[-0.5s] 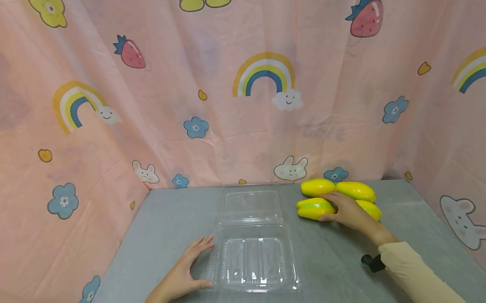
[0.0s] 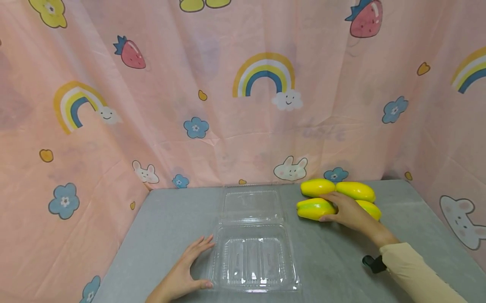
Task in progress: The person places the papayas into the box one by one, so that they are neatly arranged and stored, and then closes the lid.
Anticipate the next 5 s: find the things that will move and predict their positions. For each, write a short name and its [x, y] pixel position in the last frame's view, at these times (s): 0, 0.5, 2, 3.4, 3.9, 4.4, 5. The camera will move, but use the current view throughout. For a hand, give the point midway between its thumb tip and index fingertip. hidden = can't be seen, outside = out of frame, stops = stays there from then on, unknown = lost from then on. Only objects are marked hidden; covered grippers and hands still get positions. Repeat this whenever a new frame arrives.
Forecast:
yellow-green papaya: [316, 210] [314, 209] [295, 212] [267, 222] [257, 228] [250, 231] [243, 231]
left hand: [221, 262] [221, 262] [221, 262] [223, 257] [225, 256] stops
right hand: [324, 207] [323, 206] [305, 210] [278, 220] [268, 227] [261, 231] [253, 231]

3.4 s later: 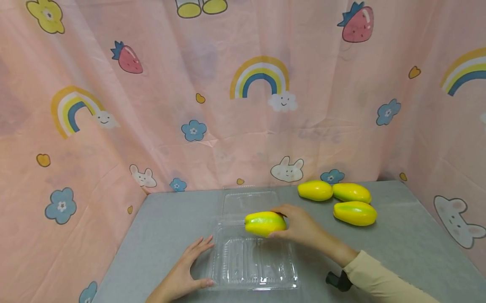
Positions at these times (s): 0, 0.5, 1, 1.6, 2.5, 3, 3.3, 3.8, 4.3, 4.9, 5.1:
yellow-green papaya: [265, 224] [255, 230] [248, 233] [241, 233] [237, 230] [232, 231] [231, 232] [232, 235] stops
right hand: [275, 222] [265, 228] [259, 233] [251, 233] [247, 228] [243, 231] [241, 231] [242, 233] stops

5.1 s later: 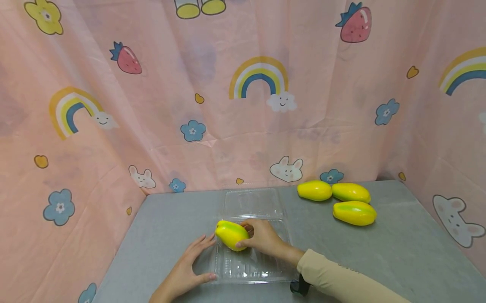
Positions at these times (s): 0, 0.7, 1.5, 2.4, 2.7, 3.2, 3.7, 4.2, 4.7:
right hand: [244, 234] [244, 234] [245, 233] [247, 233] [247, 234] [247, 235] [247, 235] [249, 233] [258, 224]

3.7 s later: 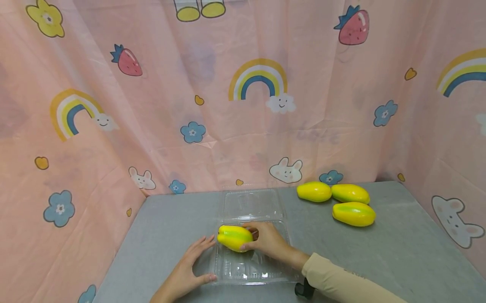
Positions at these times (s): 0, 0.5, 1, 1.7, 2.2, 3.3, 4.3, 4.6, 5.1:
right hand: [246, 236] [249, 234] [258, 225] [295, 198] [314, 185] [322, 183] stops

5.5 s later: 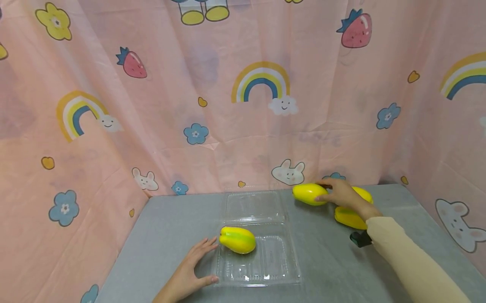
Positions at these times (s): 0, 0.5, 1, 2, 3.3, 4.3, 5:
yellow-green papaya: [310, 194] [309, 199] [307, 203] [290, 213] [270, 225] [270, 232] [267, 234]
right hand: [320, 189] [318, 194] [317, 198] [303, 209] [284, 222] [281, 229] [280, 232]

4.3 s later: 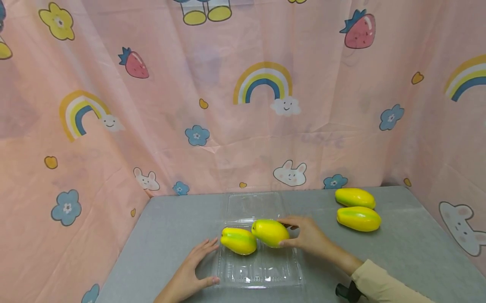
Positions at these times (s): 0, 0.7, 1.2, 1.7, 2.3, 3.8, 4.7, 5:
right hand: [282, 230] [281, 233] [280, 234] [280, 235] [279, 236] [281, 234] [306, 217] [321, 211]

